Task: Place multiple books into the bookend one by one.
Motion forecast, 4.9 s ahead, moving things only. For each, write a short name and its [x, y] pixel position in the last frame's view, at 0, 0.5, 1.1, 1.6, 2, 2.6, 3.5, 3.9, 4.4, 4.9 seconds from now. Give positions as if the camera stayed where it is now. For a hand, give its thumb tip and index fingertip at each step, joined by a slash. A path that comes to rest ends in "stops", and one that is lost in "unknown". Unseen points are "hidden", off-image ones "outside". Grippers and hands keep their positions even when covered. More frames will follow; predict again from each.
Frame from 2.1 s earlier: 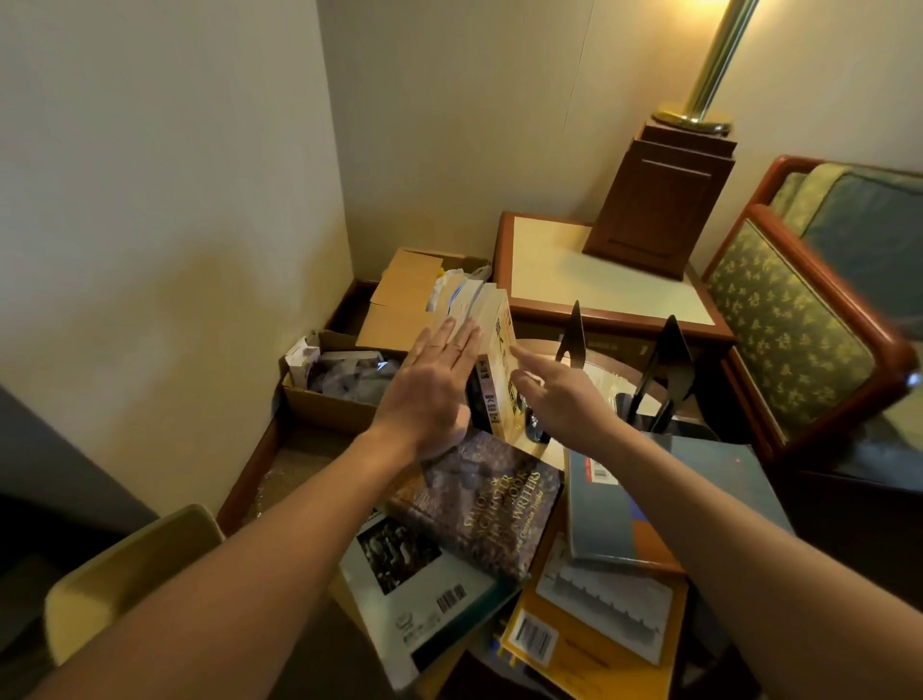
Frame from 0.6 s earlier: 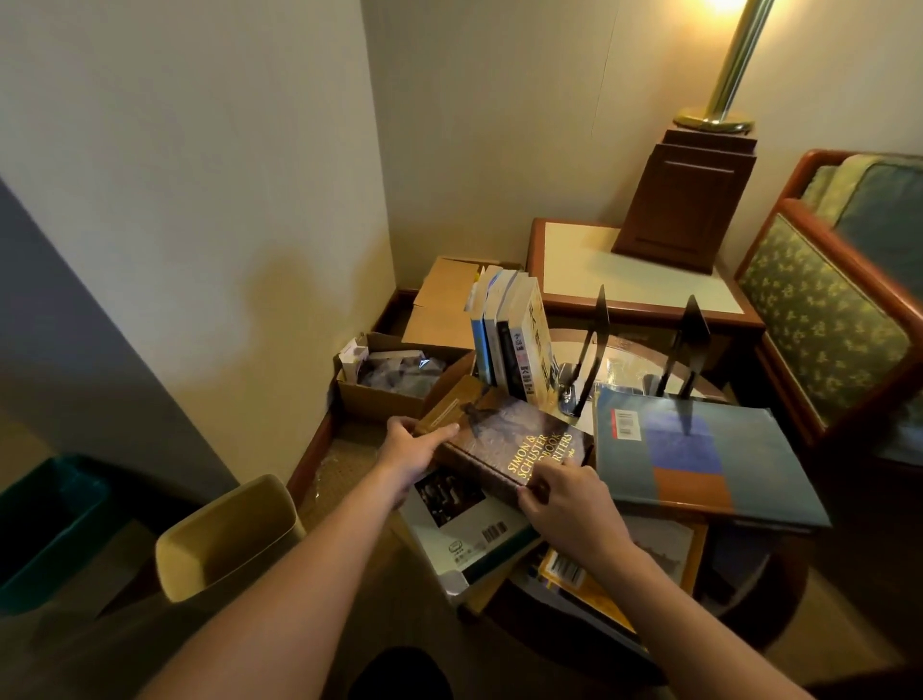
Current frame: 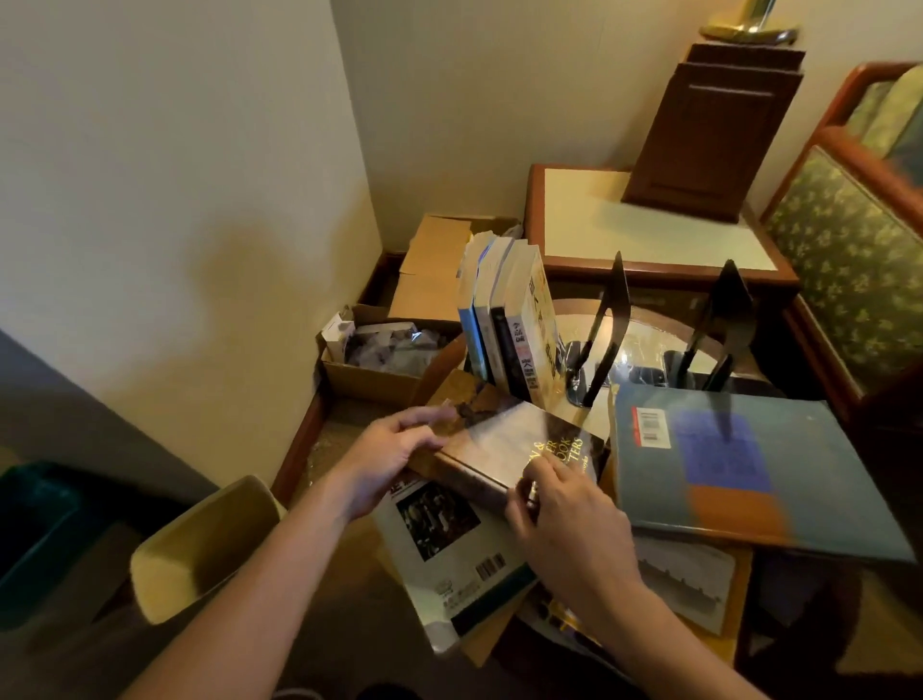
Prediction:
thick brown handbook: [508, 452] [497, 421] [493, 412] [550, 496] [625, 487] [636, 344] [573, 336] [549, 345] [545, 338] [550, 324]
left hand: [442, 434]/[461, 410] [418, 411]/[445, 376] [501, 456]/[486, 360] [562, 480]/[582, 439] unknown
right hand: [507, 484]/[514, 473] [507, 481]/[519, 421] [504, 466]/[517, 395] [580, 442]/[562, 379] [681, 483]/[653, 425] [684, 316]/[674, 237] [538, 280]/[551, 247] [492, 290]/[507, 263] [508, 317]/[518, 272] [675, 448]/[685, 383]

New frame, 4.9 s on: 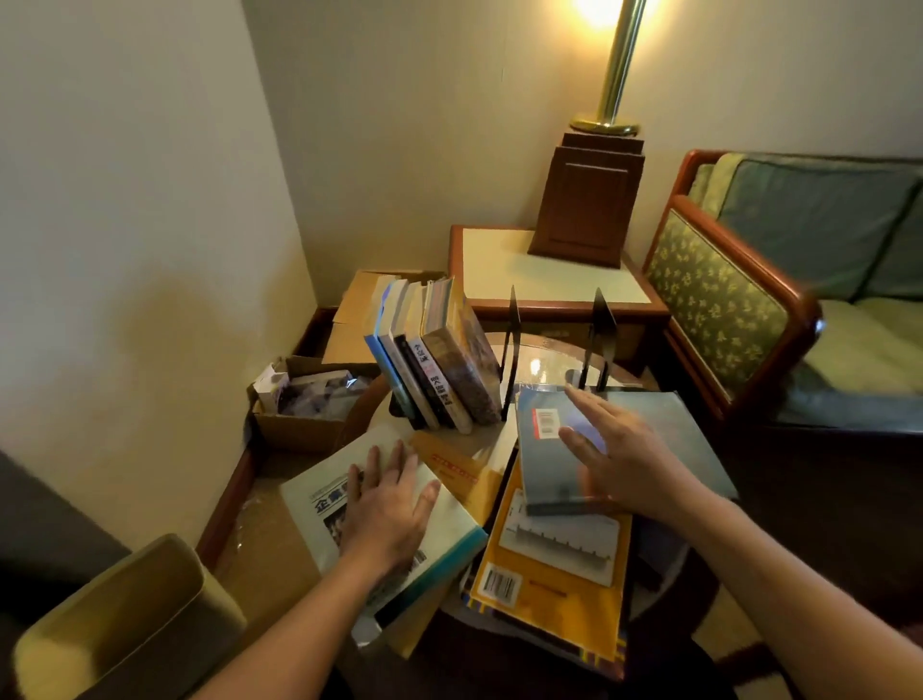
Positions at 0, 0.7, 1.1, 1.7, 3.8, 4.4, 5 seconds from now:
blue-gray book with purple and orange patches: [613, 449] [617, 448] [616, 452] [619, 465] [443, 442] [521, 417] [509, 285]
left hand: [432, 477]/[412, 441] [564, 471]/[536, 426] [557, 478]/[535, 436] [550, 490]/[541, 454] [458, 441]/[439, 382] [440, 441]/[412, 411] [428, 488]/[404, 439]
right hand: [563, 430]/[568, 379] [664, 477]/[677, 437] [662, 481]/[688, 437] [676, 475]/[707, 434] [434, 400]/[427, 335] [532, 368]/[515, 316] [528, 240]/[512, 201]

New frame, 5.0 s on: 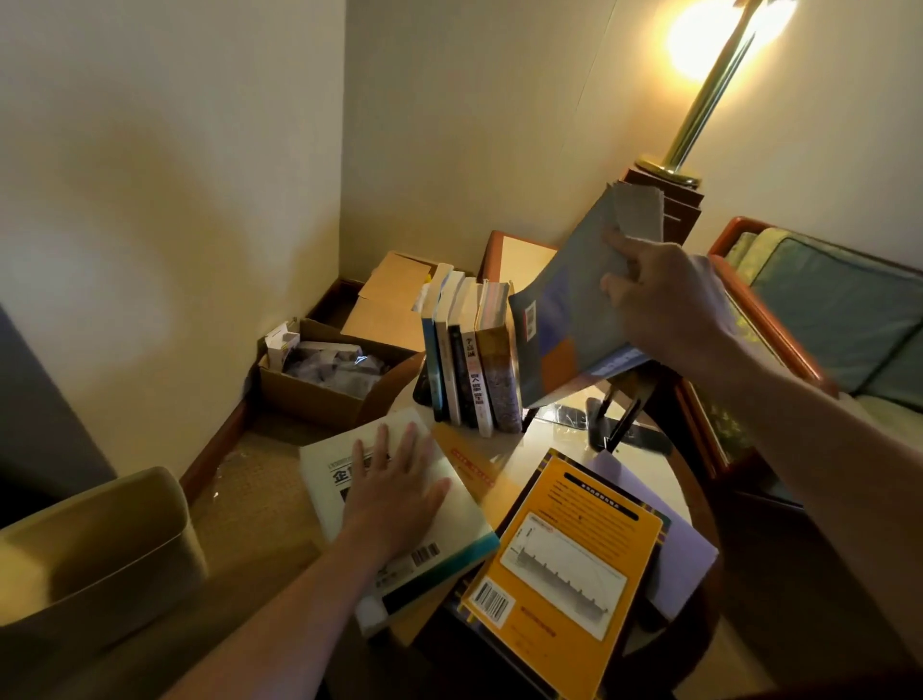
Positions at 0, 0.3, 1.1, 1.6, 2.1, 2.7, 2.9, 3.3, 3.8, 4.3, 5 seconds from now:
blue-gray book with purple and orange patches: [584, 303] [554, 307] [598, 186] [586, 289] [560, 326] [566, 335] [559, 338] [554, 352] [546, 352] [546, 345] [556, 354]
left hand: [449, 481]/[429, 428] [450, 480]/[429, 428] [448, 475]/[429, 425] [453, 476]/[431, 427] [429, 370]/[393, 349] [462, 301]/[434, 277] [477, 304]/[465, 278] [502, 316]/[490, 285] [466, 313]/[459, 293] [478, 324]/[471, 298] [454, 425]/[443, 384]
right hand: [623, 265]/[613, 224] [571, 273]/[549, 286] [649, 126]/[658, 69] [620, 254]/[617, 211] [582, 292]/[584, 238] [568, 291]/[583, 257] [545, 276]/[559, 260] [550, 305]/[574, 277] [534, 302]/[558, 281] [525, 317]/[545, 290] [492, 450]/[521, 384]

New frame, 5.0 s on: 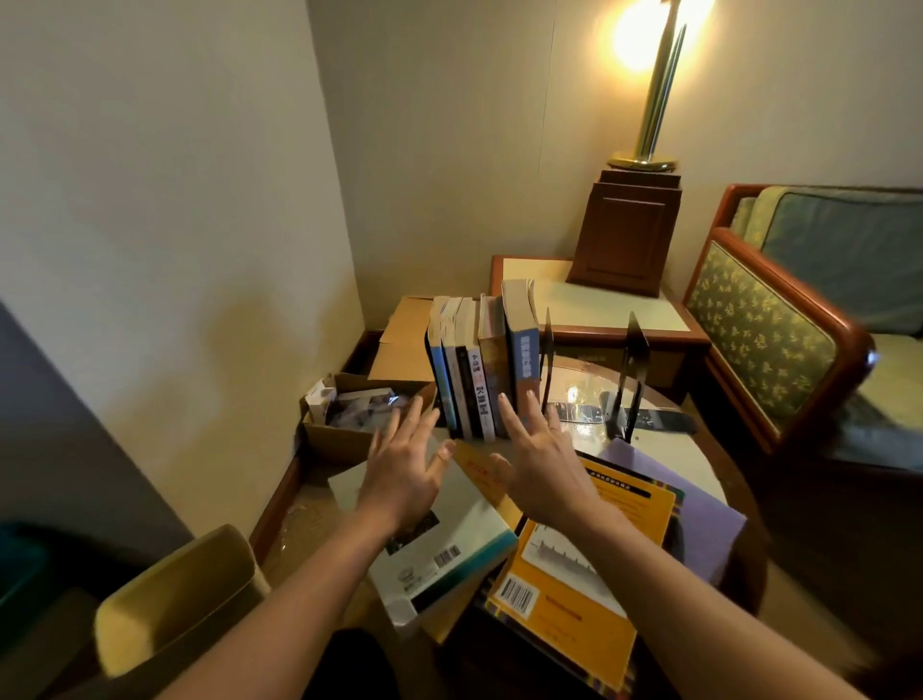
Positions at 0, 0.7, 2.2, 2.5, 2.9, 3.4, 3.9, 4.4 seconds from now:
pale green book with cover photo: [425, 527] [409, 520] [499, 529] [560, 542] [601, 569] [648, 523] [640, 513] [656, 428]
left hand: [449, 438]/[437, 403] [399, 539]/[358, 507] [466, 507]/[489, 453] [528, 502]/[559, 458] [550, 482]/[578, 455] [596, 507]/[553, 436] [548, 462]/[525, 442] [480, 506]/[456, 462]
right hand: [487, 453]/[504, 389] [445, 553]/[461, 494] [580, 470]/[560, 424] [636, 490]/[598, 437] [658, 507]/[635, 459] [724, 479]/[702, 433] [717, 469]/[696, 425] [702, 380]/[694, 344]

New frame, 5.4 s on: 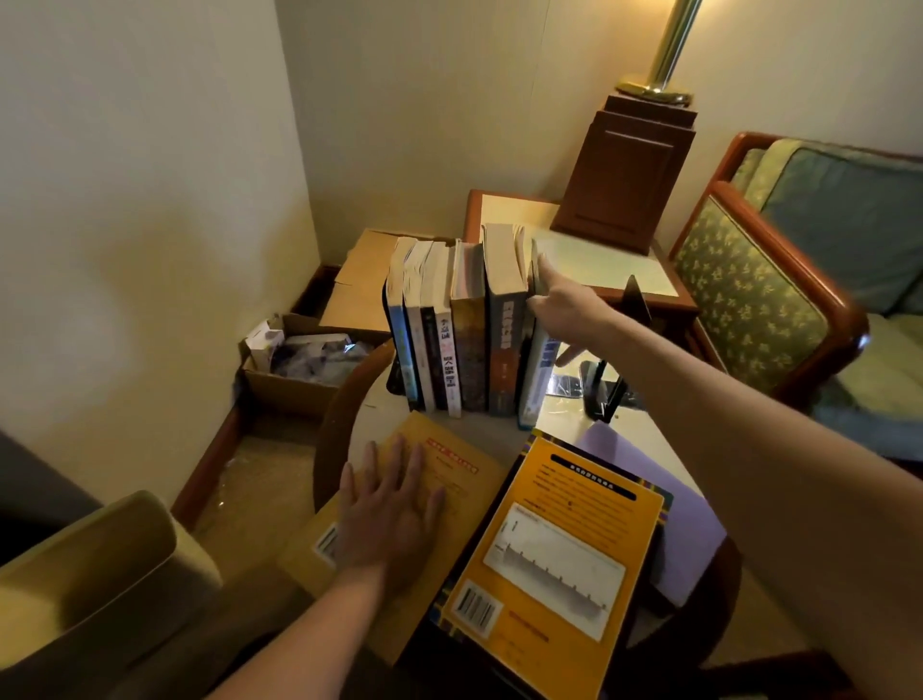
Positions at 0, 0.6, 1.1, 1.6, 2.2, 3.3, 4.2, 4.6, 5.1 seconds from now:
orange book with white chart: [555, 563] [555, 563] [555, 563] [555, 563] [558, 578] [535, 493] [608, 491] [672, 416] [632, 348]
left hand: [440, 485]/[417, 435] [440, 487]/[417, 437] [438, 491]/[417, 440] [530, 634]/[510, 533] [550, 617]/[515, 530] [419, 481]/[419, 448] [439, 484]/[443, 453] [456, 518]/[441, 458] [469, 503]/[443, 437]
right hand: [527, 299]/[537, 244] [532, 332]/[566, 264] [578, 471]/[597, 387] [592, 538]/[606, 448] [638, 511]/[618, 499] [668, 469]/[643, 428] [694, 485]/[682, 401] [746, 414]/[751, 331] [675, 323]/[685, 261]

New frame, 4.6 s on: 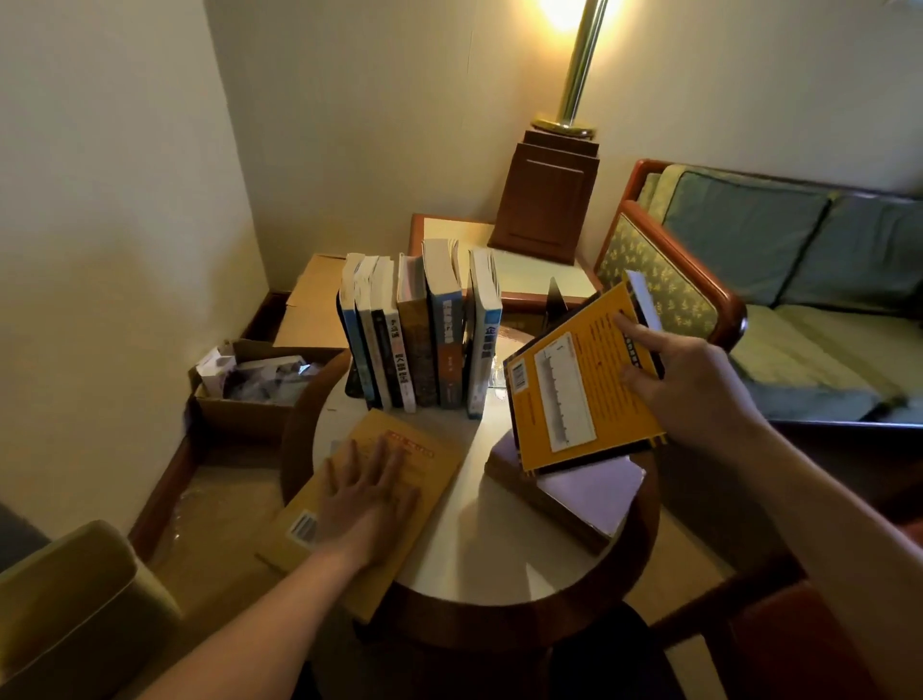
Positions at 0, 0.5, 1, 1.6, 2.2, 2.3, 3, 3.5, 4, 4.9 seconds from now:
orange book with white chart: [581, 378] [550, 331] [529, 316] [502, 339] stops
tan yellow book with red title: [368, 508] [368, 508] [368, 508] [368, 508] [368, 508] [368, 508] [368, 508] [369, 495] [371, 493] [517, 485]
left hand: [416, 487]/[400, 443] [426, 477]/[400, 425] [428, 471]/[399, 422] [428, 470]/[400, 422] [429, 471]/[401, 424] [430, 470]/[401, 423] [368, 515]/[328, 472] [297, 491]/[276, 468] [339, 513]/[318, 470] [477, 490]/[455, 457]
right hand: [625, 364]/[623, 303] [577, 305]/[580, 258] [534, 286]/[527, 251] [491, 283]/[493, 266] [491, 287]/[506, 266] [491, 306]/[517, 278] [411, 490]/[423, 444] [408, 494]/[439, 443] [406, 496]/[440, 450] [562, 469]/[552, 420]

